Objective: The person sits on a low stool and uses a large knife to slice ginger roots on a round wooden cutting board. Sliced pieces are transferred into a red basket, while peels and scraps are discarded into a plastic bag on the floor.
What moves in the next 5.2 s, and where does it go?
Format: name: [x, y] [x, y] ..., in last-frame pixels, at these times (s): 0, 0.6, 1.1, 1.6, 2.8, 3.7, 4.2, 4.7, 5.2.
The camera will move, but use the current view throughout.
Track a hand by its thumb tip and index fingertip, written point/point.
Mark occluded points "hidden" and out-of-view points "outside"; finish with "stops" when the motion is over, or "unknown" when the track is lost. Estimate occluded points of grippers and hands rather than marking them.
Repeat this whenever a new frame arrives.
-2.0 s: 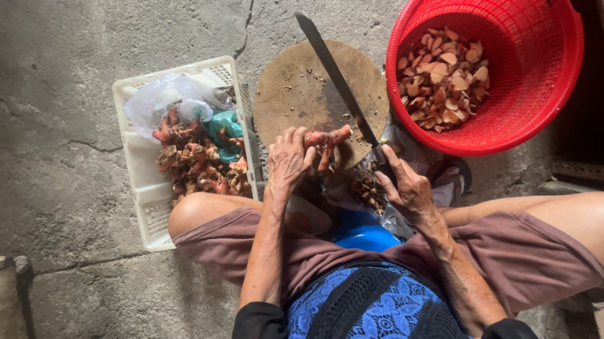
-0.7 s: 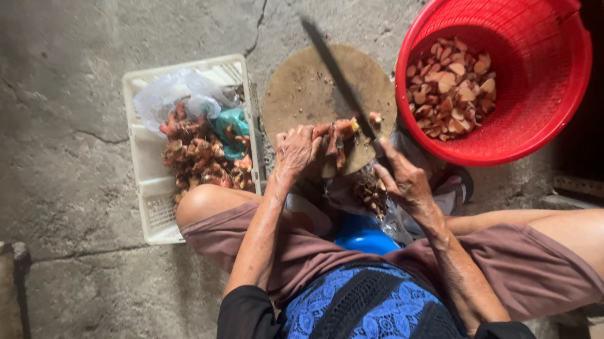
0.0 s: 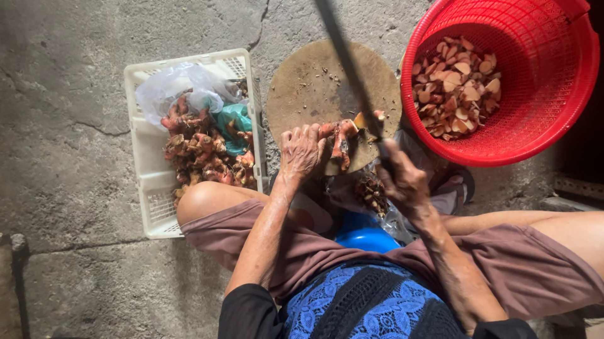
large knife: [357, 85] [342, 115] [355, 90] [358, 107] [433, 89] [344, 112] stops
branched ginger root: [338, 133] [335, 136] [337, 135] [338, 136] [326, 134] [317, 112] stops
handful of ginger slices: [371, 119] [371, 119] [371, 119] [371, 119] hidden [409, 64] [411, 55] [413, 48] [511, 27]
left hand: [324, 142]/[316, 128] [324, 140]/[316, 128] [325, 142]/[315, 128] [324, 141]/[315, 126] [313, 137]/[303, 125] [382, 84]/[384, 60] [392, 89]/[396, 72] [389, 72]/[387, 70] [483, 58]/[488, 38]
right hand: [376, 168]/[387, 140] [367, 171]/[372, 142] [376, 165]/[386, 135] [381, 162]/[386, 132] [432, 159]/[451, 132] [399, 153]/[396, 151] [386, 111]/[387, 103] [385, 120]/[388, 117] [462, 120]/[455, 111]

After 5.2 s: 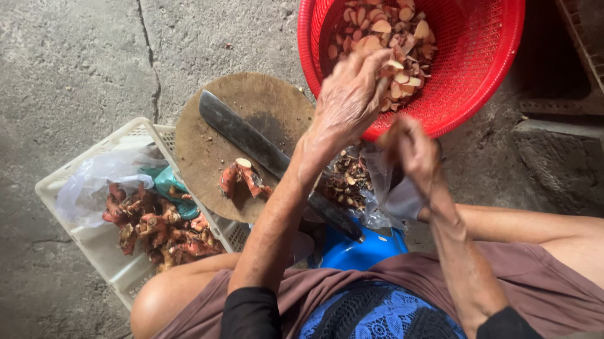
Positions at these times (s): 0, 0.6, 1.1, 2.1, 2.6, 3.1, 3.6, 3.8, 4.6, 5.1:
large knife: [272, 160] [272, 160] [272, 160] [272, 160] [272, 160] [280, 160] [309, 157] [298, 163] [282, 156] [270, 176]
branched ginger root: [242, 175] [242, 175] [242, 175] [242, 175] [242, 175] [260, 186] [260, 193] [268, 203] stops
round wooden cutting board: [248, 147] [250, 149] [251, 155] [252, 150] [250, 166] stops
left hand: [388, 75]/[386, 47] [180, 137]/[185, 136] [190, 140]/[191, 139] [193, 132]/[196, 130] [218, 147]/[223, 138] [257, 190]/[247, 181] [263, 202]/[248, 188] [274, 210]/[260, 196] [289, 215]/[269, 205] [282, 213]/[266, 202]
right hand: [399, 132]/[390, 121] [328, 140]/[324, 134] [322, 131]/[317, 122] [325, 130]/[315, 113] [392, 128]/[390, 103] [319, 215]/[309, 190] [354, 203]/[351, 176] [339, 213]/[337, 186] [340, 222]/[336, 193] [333, 234]/[325, 210]

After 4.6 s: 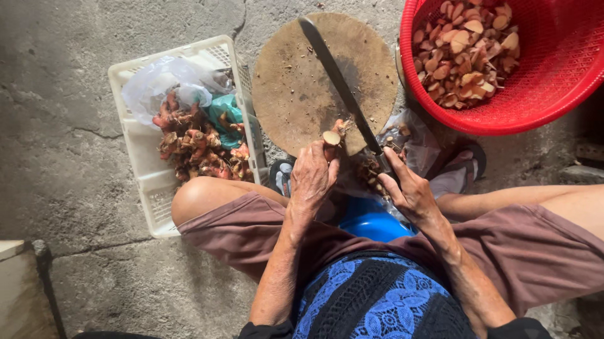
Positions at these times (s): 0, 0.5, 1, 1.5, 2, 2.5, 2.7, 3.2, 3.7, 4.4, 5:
large knife: [351, 102] [337, 114] [356, 119] [366, 106] [345, 112] [334, 116] [338, 97] [332, 108] [325, 120] [391, 103] [472, 80]
branched ginger root: [334, 137] [329, 139] [318, 138] [307, 126] [317, 132] [311, 134] [314, 132] [310, 133] [305, 138] [288, 138] [288, 138]
bunch of ginger peel scraps: hidden hidden hidden [356, 120] [356, 120] [356, 120] [356, 120] [356, 120] [356, 120] [356, 120] [397, 147]
left hand: [336, 160]/[324, 144] [333, 154]/[320, 141] [308, 146]/[311, 150] [297, 135]/[295, 133] [308, 135]/[299, 122] [308, 133]/[295, 123] [307, 133]/[294, 123] [307, 133]/[295, 122] [293, 136]/[287, 121] [330, 92]/[321, 97] [409, 142]/[402, 114]
right hand: [383, 179]/[391, 149] [375, 187]/[379, 157] [379, 170]/[384, 144] [388, 175]/[397, 142] [375, 176]/[379, 145] [364, 167]/[365, 136] [370, 167]/[373, 138] [365, 167]/[365, 138] [350, 161]/[348, 132] [402, 163]/[412, 133] [457, 142]/[482, 113]

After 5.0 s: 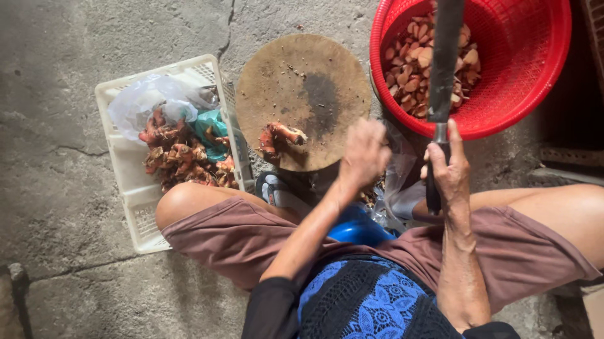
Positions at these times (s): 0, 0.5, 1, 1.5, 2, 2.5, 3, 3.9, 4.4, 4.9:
large knife: [441, 89] [352, 116] [321, 100] [323, 114] [338, 106] [376, 104] [318, 115] [319, 109] [327, 91] [319, 96]
branched ginger root: [277, 137] [283, 133] [310, 140] [312, 139] [292, 124] [283, 135] [287, 130] [308, 126] [314, 125] [313, 127]
left hand: [387, 147]/[379, 121] [272, 133]/[266, 119] [303, 136]/[293, 140] [310, 141]/[301, 139] [287, 122]/[273, 111] [379, 162]/[373, 140] [276, 135]/[272, 130] [308, 127]/[293, 120] [314, 137]/[304, 140] [313, 137]/[305, 139]
right hand: [431, 146]/[451, 119] [373, 166]/[379, 141] [348, 168]/[355, 140] [344, 162]/[348, 133] [358, 156]/[364, 127] [393, 163]/[403, 132] [350, 169]/[352, 142] [348, 160]/[346, 131] [353, 156]/[357, 127] [351, 156]/[352, 129]

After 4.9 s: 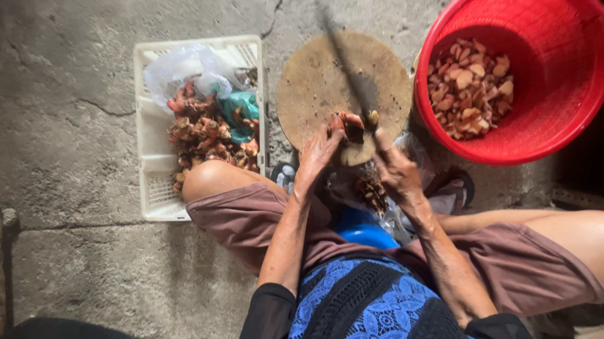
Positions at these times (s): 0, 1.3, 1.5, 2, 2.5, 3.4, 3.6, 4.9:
large knife: [357, 92] [359, 82] [348, 106] [346, 106] [342, 107] [334, 121] [349, 106] [346, 119]
branched ginger root: [341, 122] [341, 123] [340, 125] [340, 126] [338, 127] [325, 129] [319, 123] [313, 125]
left hand: [341, 132]/[330, 133] [340, 131]/[332, 133] [341, 137]/[340, 135] [341, 131]/[336, 137] [337, 128]/[334, 139] [325, 125]/[317, 131] [311, 114]/[300, 107] [331, 141]/[332, 139]
right hand: [377, 156]/[383, 130] [376, 155]/[385, 128] [368, 160]/[373, 134] [368, 160]/[372, 132] [368, 161]/[372, 134] [365, 167]/[361, 140] [372, 165]/[378, 138] [369, 166]/[370, 138]

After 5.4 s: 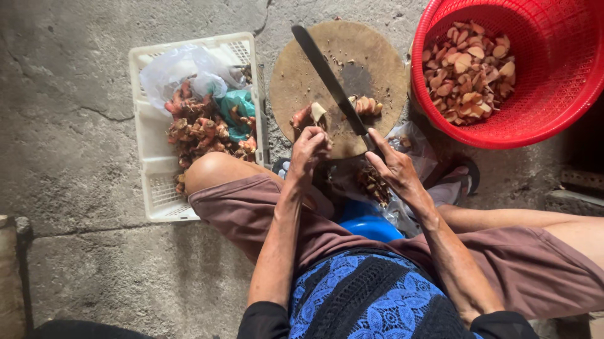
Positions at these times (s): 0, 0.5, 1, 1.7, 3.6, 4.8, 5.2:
large knife: [344, 104] [365, 109] [363, 114] [353, 108] [509, 113] [337, 118] [338, 118]
left hand: [326, 136]/[327, 135] [356, 149]/[352, 151] [351, 134]/[359, 137] [345, 134]/[341, 130] [353, 75]/[344, 56] [327, 127]/[317, 112] [333, 125]/[326, 120]
right hand: [368, 156]/[373, 127] [395, 168]/[398, 140] [390, 173]/[388, 150] [379, 172]/[386, 143] [480, 187]/[510, 164] [363, 172]/[366, 140] [363, 171]/[364, 142]

